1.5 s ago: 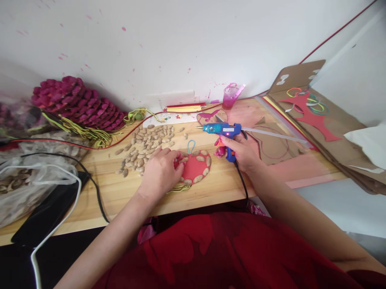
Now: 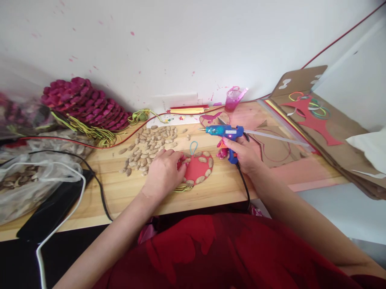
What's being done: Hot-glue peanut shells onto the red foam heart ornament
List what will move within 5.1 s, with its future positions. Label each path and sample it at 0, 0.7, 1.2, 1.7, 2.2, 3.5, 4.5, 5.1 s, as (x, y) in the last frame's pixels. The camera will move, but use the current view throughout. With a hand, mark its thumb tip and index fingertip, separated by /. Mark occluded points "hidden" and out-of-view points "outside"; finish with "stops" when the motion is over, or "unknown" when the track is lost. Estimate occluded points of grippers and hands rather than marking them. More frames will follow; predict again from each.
tan peanut shell: (187, 161) (186, 162) (186, 162) (190, 163) (195, 162) stops
left hand: (183, 162)/(182, 162) (185, 162)/(183, 163) (184, 164)/(180, 166) (182, 164)/(186, 160) (191, 164)/(191, 161) (180, 158)/(178, 161) (127, 145)/(131, 143) (122, 150)/(127, 151)

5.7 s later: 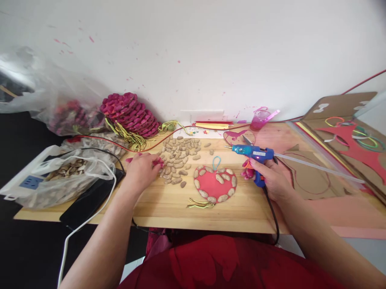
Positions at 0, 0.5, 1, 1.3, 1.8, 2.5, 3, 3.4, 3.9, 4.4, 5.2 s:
left hand: (159, 163)/(159, 165) (148, 164)/(153, 164) (152, 171)/(159, 169) (151, 170)/(157, 168) (169, 167)/(172, 167) (178, 166)/(179, 165) (173, 167)/(178, 163) (176, 168)/(178, 164) (200, 176)/(205, 173) (204, 176)/(208, 175) (204, 176)/(207, 175)

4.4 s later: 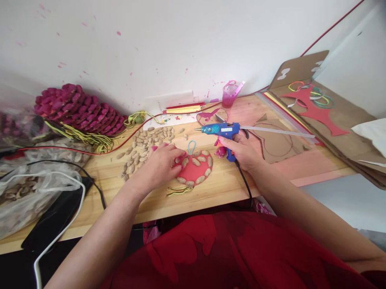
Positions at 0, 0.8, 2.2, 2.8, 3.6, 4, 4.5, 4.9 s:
left hand: (180, 163)/(185, 161) (180, 163)/(184, 161) (184, 161)/(188, 159) (189, 160)/(195, 160) (189, 158)/(195, 160) (192, 158)/(195, 160) (175, 155)/(183, 154) (157, 156)/(159, 161)

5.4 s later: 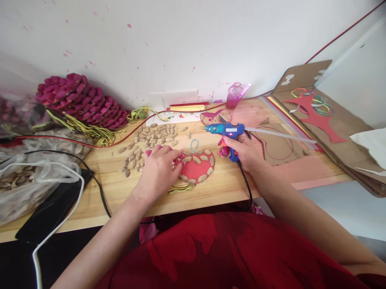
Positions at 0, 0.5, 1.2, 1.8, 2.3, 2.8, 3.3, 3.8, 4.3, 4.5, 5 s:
tan peanut shell: hidden hidden hidden hidden hidden hidden (164, 155) (181, 158) (196, 167) stops
left hand: (178, 162)/(180, 162) (154, 156)/(153, 161) (124, 165)/(131, 163) (131, 163)/(142, 158) (138, 162)/(144, 161) (137, 160)/(143, 160) (159, 158)/(165, 159) (174, 160)/(179, 162) (190, 163)/(195, 166) stops

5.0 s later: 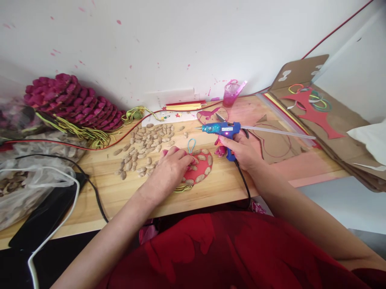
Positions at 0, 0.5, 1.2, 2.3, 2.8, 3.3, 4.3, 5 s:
tan peanut shell: hidden hidden hidden (162, 138) (169, 157) (193, 167) (162, 176) hidden
left hand: (187, 164)/(193, 166) (183, 162)/(191, 164) (141, 147)/(147, 147) (158, 139)/(162, 140) (163, 153)/(166, 155) (185, 168)/(188, 172) (159, 172)/(162, 175) (186, 168)/(188, 172)

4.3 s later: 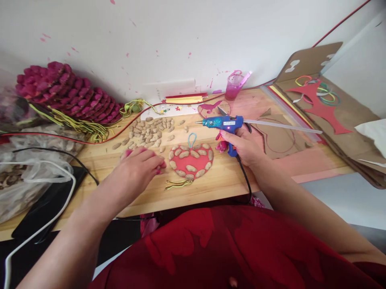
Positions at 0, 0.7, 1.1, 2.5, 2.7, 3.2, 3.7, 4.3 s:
tan peanut shell: (162, 170) hidden hidden (158, 177) stops
left hand: (159, 166)/(162, 170) (186, 163)/(188, 167) (191, 158)/(193, 160) (116, 160)/(123, 159) (116, 159)/(125, 158) (129, 155)/(137, 153) (139, 170)/(145, 167) (127, 167)/(135, 163)

